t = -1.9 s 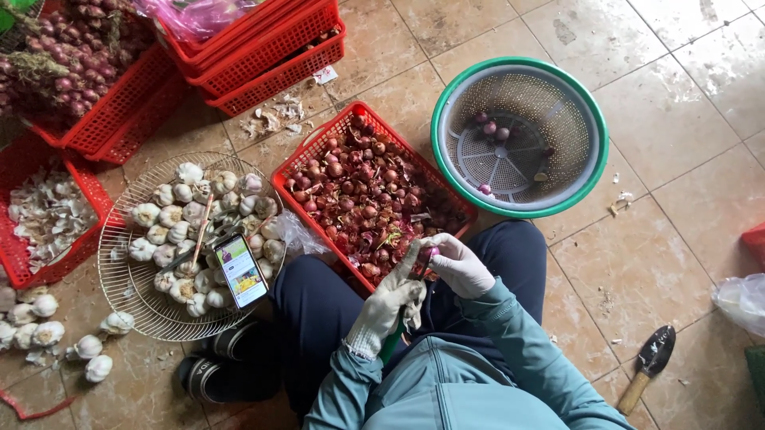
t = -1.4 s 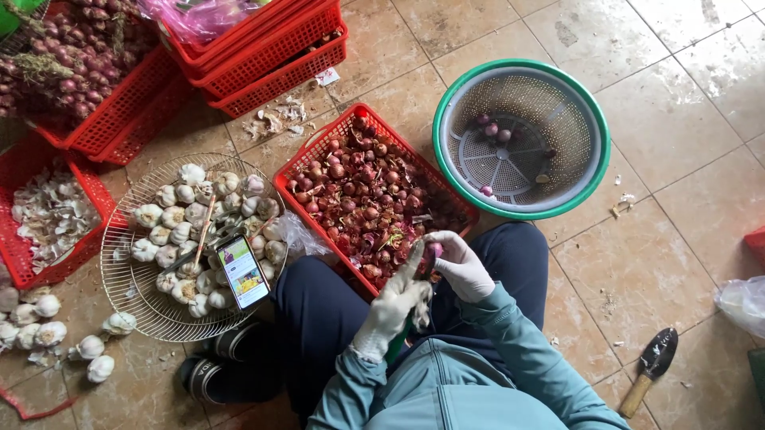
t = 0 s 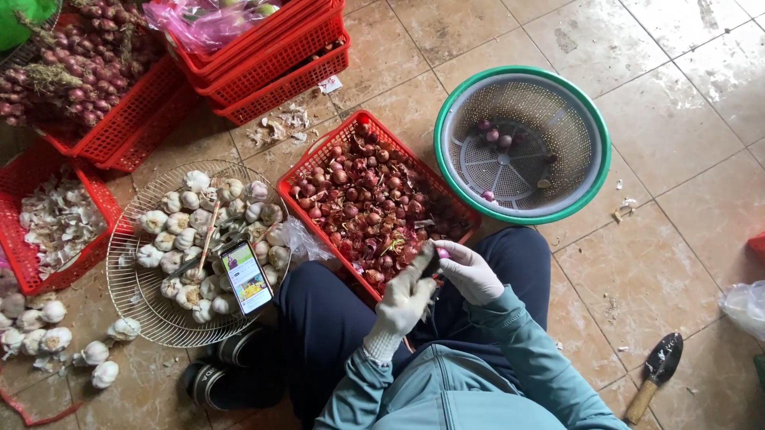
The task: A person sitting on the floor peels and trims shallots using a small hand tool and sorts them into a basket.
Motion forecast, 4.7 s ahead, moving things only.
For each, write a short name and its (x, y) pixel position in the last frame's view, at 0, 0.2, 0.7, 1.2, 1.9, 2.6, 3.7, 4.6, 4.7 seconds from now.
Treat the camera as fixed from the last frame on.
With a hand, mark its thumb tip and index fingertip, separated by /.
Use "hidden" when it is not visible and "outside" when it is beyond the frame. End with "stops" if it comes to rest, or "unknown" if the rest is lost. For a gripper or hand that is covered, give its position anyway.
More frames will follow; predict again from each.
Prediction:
green-handled knife: (414, 300) (400, 299) (396, 304) (400, 304) (398, 303) (391, 308) (401, 310) (407, 306) (407, 306)
purple shallot: (440, 254) (435, 255) (434, 254) (432, 252) (434, 253) (531, 124) stops
purple shallot: hidden hidden hidden hidden hidden hidden (415, 256) (430, 253) (431, 254)
left hand: (435, 278)/(430, 251) (418, 270)/(412, 244) (401, 270)/(398, 241) (414, 277)/(410, 241) (406, 269)/(403, 244) (395, 273)/(384, 247) (406, 268)/(402, 258) (424, 287)/(416, 251) (424, 288)/(418, 251)
right hand: (437, 262)/(433, 241) (436, 263)/(433, 242) (439, 260)/(429, 237) (440, 256)/(436, 241) (438, 255)/(436, 240) (433, 232)/(428, 226) (420, 259)/(416, 252) (422, 263)/(424, 245) (423, 264)/(426, 245)

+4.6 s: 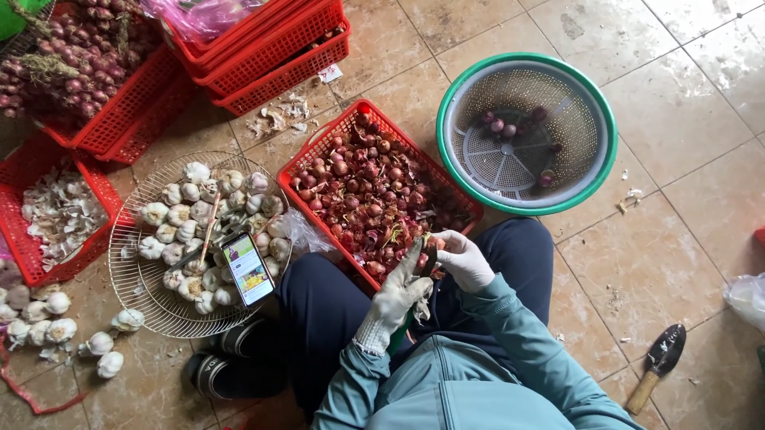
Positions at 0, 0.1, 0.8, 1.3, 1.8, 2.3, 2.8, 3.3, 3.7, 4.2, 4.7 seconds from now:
left hand: (428, 278)/(421, 241) (429, 279)/(423, 242) (427, 262)/(429, 245) (422, 263)/(412, 232) (432, 264)/(426, 242) (418, 261)/(411, 233) (429, 264)/(423, 243) (431, 269)/(426, 239) (425, 268)/(422, 235) (429, 269)/(426, 237) (419, 265)/(413, 230)

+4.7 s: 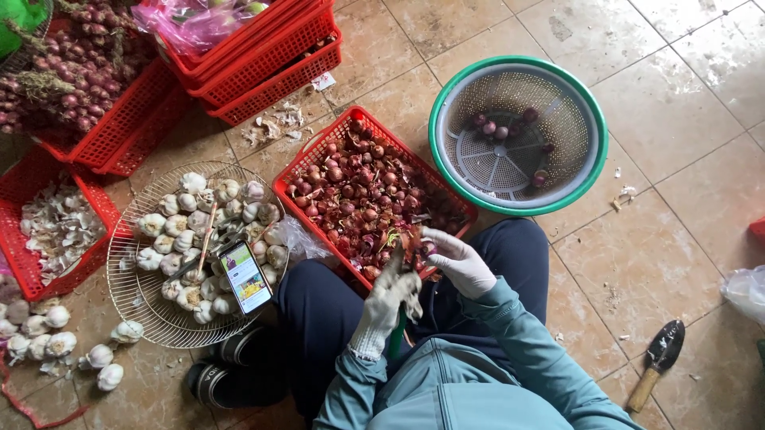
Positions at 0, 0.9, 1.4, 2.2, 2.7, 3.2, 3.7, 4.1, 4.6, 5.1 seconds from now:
green-handled knife: (399, 302) (404, 302) (391, 302) (404, 295) (400, 301) (405, 298) (400, 301) (407, 297) (403, 302) (386, 288)
purple shallot: (428, 248) (433, 247) (494, 185) (512, 132) stops
left hand: (413, 271)/(406, 237) (418, 274)/(414, 245) (394, 262)/(386, 244) (424, 276)/(414, 243) (414, 267)/(412, 246) (421, 273)/(414, 245) (422, 262)/(418, 244) (424, 277)/(418, 247) (423, 266)/(421, 248) (395, 245)/(386, 225)
right hand: (426, 257)/(423, 234) (434, 252)/(424, 232) (443, 214)/(438, 202) (415, 256)/(417, 234) (416, 259)/(417, 243) (421, 251)/(425, 235) (422, 254)/(420, 240) (427, 248)/(424, 233) (427, 252)/(421, 236) (430, 253)/(420, 241)

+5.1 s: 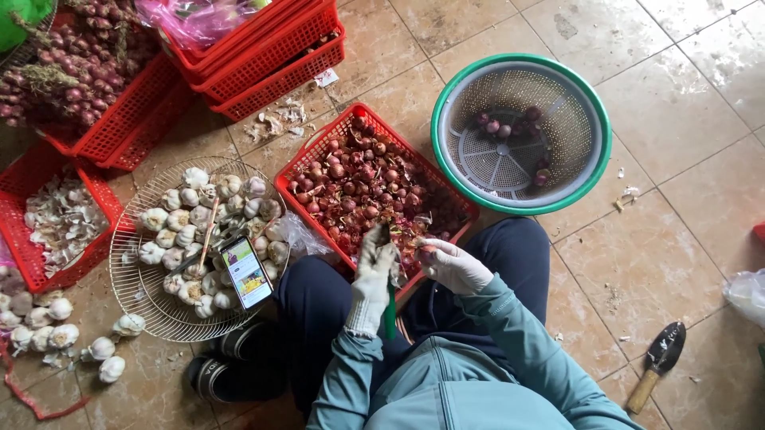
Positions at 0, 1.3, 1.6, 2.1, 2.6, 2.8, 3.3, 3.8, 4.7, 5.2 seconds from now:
green-handled knife: (387, 284) (408, 292) (406, 297) (399, 290) (399, 293) (399, 293) (407, 289) (411, 291) (397, 295) (396, 293)
purple shallot: (426, 253) (433, 243) (423, 252) (432, 248) (428, 249) (434, 237) (437, 241) (435, 239) (467, 203) (470, 115)
left hand: (397, 241)/(389, 221) (429, 271)/(421, 240) (405, 253)/(403, 244) (420, 265)/(413, 242) (402, 262)/(398, 247) (398, 258)/(392, 235) (431, 262)/(425, 238) (433, 271)/(429, 247) (398, 258)/(393, 238) (405, 259)/(395, 237)
right hand: (433, 249)/(422, 237) (423, 253)/(427, 235) (426, 257)/(418, 239) (431, 252)/(425, 235) (434, 250)/(425, 234) (440, 244)/(433, 231) (436, 244)/(437, 235) (435, 244)/(432, 232) (462, 225)/(457, 202) (441, 229)/(441, 228)

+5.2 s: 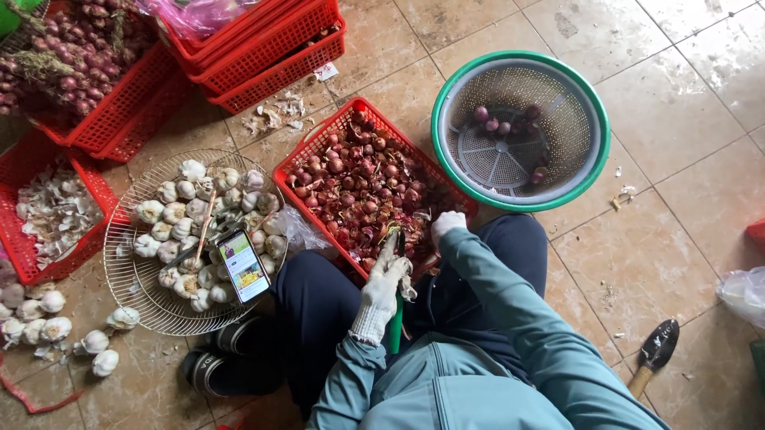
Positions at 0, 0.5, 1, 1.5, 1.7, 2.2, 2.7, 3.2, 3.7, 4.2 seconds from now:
purple shallot: hidden (423, 237) (430, 242) (418, 247) (421, 250) (429, 247) (421, 252) (421, 242) (419, 240) (417, 246)
left hand: (406, 259)/(396, 237) (411, 264)/(401, 233) (425, 269)/(419, 239) (421, 262)/(419, 243) (415, 257)/(415, 237) (430, 265)/(425, 245) (405, 251)/(399, 232) (424, 262)/(414, 235) (412, 252)/(411, 239) (404, 249)/(397, 232)
right hand: (440, 229)/(441, 229) (419, 242)/(420, 234) (423, 247)/(430, 238) (419, 250)/(417, 234) (420, 252)/(415, 243) (431, 245)/(417, 229) (432, 244)/(415, 235) (422, 245)/(419, 232) (420, 243)/(417, 235) (421, 252)/(413, 233)

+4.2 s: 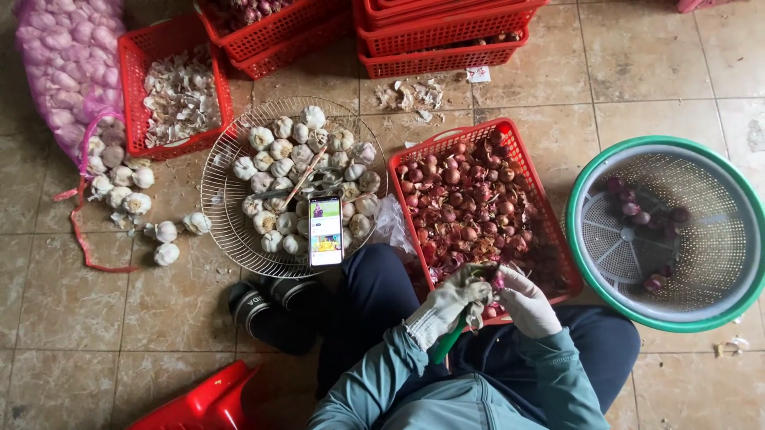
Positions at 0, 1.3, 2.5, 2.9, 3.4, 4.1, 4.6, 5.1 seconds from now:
green-handled knife: (461, 314) (468, 327) (475, 327) (483, 328) (476, 328) (461, 312) (465, 317) (471, 323)
purple shallot: (497, 282) (515, 284) (510, 292) (524, 289) (521, 285) (653, 209) stops
left hand: (492, 283)/(489, 262) (494, 297)/(499, 279) (501, 298)/(506, 274) (508, 316)/(518, 277) (501, 301)/(508, 273) (479, 279)/(473, 253) (485, 284)/(487, 269) (496, 304)/(496, 263)
right hand: (500, 291)/(499, 268) (519, 290)/(517, 270) (503, 298)/(514, 282) (519, 289)/(525, 272) (526, 290)/(526, 276) (524, 258)/(523, 243) (512, 263)/(515, 251) (508, 274)/(511, 265)

